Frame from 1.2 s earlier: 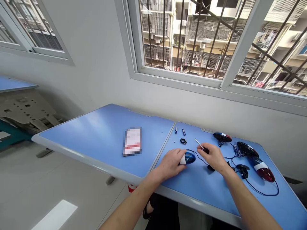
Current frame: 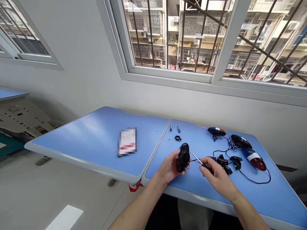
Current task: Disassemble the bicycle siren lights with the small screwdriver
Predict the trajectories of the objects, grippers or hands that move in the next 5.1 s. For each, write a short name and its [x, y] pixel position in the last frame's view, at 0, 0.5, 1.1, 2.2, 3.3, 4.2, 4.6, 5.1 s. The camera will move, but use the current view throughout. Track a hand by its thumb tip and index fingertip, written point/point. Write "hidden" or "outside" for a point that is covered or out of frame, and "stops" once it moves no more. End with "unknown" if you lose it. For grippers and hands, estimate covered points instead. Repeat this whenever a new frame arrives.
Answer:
red and blue bicycle siren light with black base: [183, 158] [181, 158] [183, 157] [178, 162] [180, 167] [179, 170] stops
left hand: [182, 150]/[190, 153] [179, 151]/[189, 154] [180, 150]/[188, 152] [179, 150]/[185, 154] [185, 154]/[189, 155] [186, 157]/[191, 160] stops
right hand: [200, 165]/[199, 168] [203, 171]/[197, 170] [203, 168]/[199, 168] [203, 163]/[199, 161] [205, 162]/[213, 174] [205, 167]/[201, 164] [204, 161]/[209, 177] [202, 163]/[200, 162]

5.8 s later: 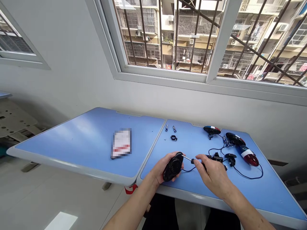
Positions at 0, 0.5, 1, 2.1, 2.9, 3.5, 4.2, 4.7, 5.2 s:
right hand: [196, 161]/[194, 159] [195, 164]/[193, 161] [198, 160]/[197, 159] [199, 159]/[197, 165] [198, 158]/[199, 166] [198, 159]/[199, 168] [201, 159]/[198, 164] [197, 160]/[197, 166] [196, 161]/[197, 169]

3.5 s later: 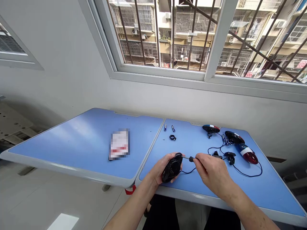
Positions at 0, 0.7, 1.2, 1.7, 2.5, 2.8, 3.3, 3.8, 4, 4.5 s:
left hand: [177, 155]/[184, 155] [174, 154]/[184, 154] [176, 156]/[183, 155] [179, 155]/[185, 154] [184, 155]/[186, 158] stops
right hand: [196, 159]/[198, 168] [200, 159]/[197, 164] [196, 160]/[196, 166] [195, 161]/[196, 169] [198, 166]/[198, 168] [198, 159]/[195, 159] [199, 161]/[196, 160] unknown

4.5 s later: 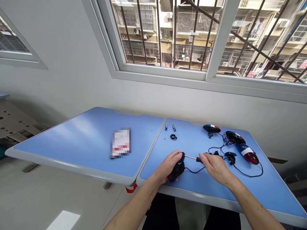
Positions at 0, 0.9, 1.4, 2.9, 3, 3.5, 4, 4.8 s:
red and blue bicycle siren light with black base: [177, 168] [176, 167] [176, 167] [176, 167] [176, 168] [176, 167] [175, 165] [178, 155]
small black-handled screwdriver: [199, 160] [199, 158] [199, 159] [199, 159] [199, 160] [198, 160] [198, 158] [198, 167]
left hand: [184, 153]/[185, 155] [183, 153]/[185, 155] [183, 152]/[185, 155] [183, 153]/[185, 155] [184, 153]/[185, 155] [183, 152]/[185, 154] [180, 149]/[184, 153] [175, 145]/[182, 150]
right hand: [199, 155]/[202, 167] [200, 158]/[199, 163] [200, 156]/[199, 163] [200, 159]/[197, 162] [200, 161]/[196, 159] [198, 158]/[196, 162] [199, 158]/[196, 158] [199, 170]/[197, 173]

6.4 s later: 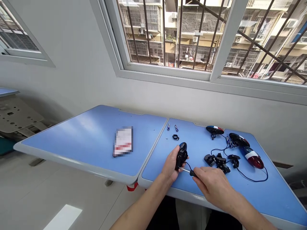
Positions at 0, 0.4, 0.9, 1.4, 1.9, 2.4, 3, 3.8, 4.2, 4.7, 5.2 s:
right hand: [196, 177]/[198, 184] [194, 170]/[200, 185] [193, 175]/[197, 182] [194, 174]/[192, 173] [198, 164]/[199, 180] [197, 173]/[195, 178] [195, 169]/[202, 184] [195, 171]/[198, 179] [195, 170]/[195, 176] [196, 172]/[193, 171] [196, 171]/[195, 173]

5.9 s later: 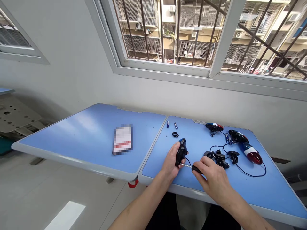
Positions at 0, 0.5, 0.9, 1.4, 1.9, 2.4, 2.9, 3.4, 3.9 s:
right hand: [196, 169]/[194, 170] [196, 172]/[194, 171] [196, 168]/[195, 171] [203, 167]/[194, 168] [196, 169]/[192, 167] [197, 167]/[193, 166] [197, 166]/[193, 165] [195, 168]/[192, 165] [198, 170]/[194, 170]

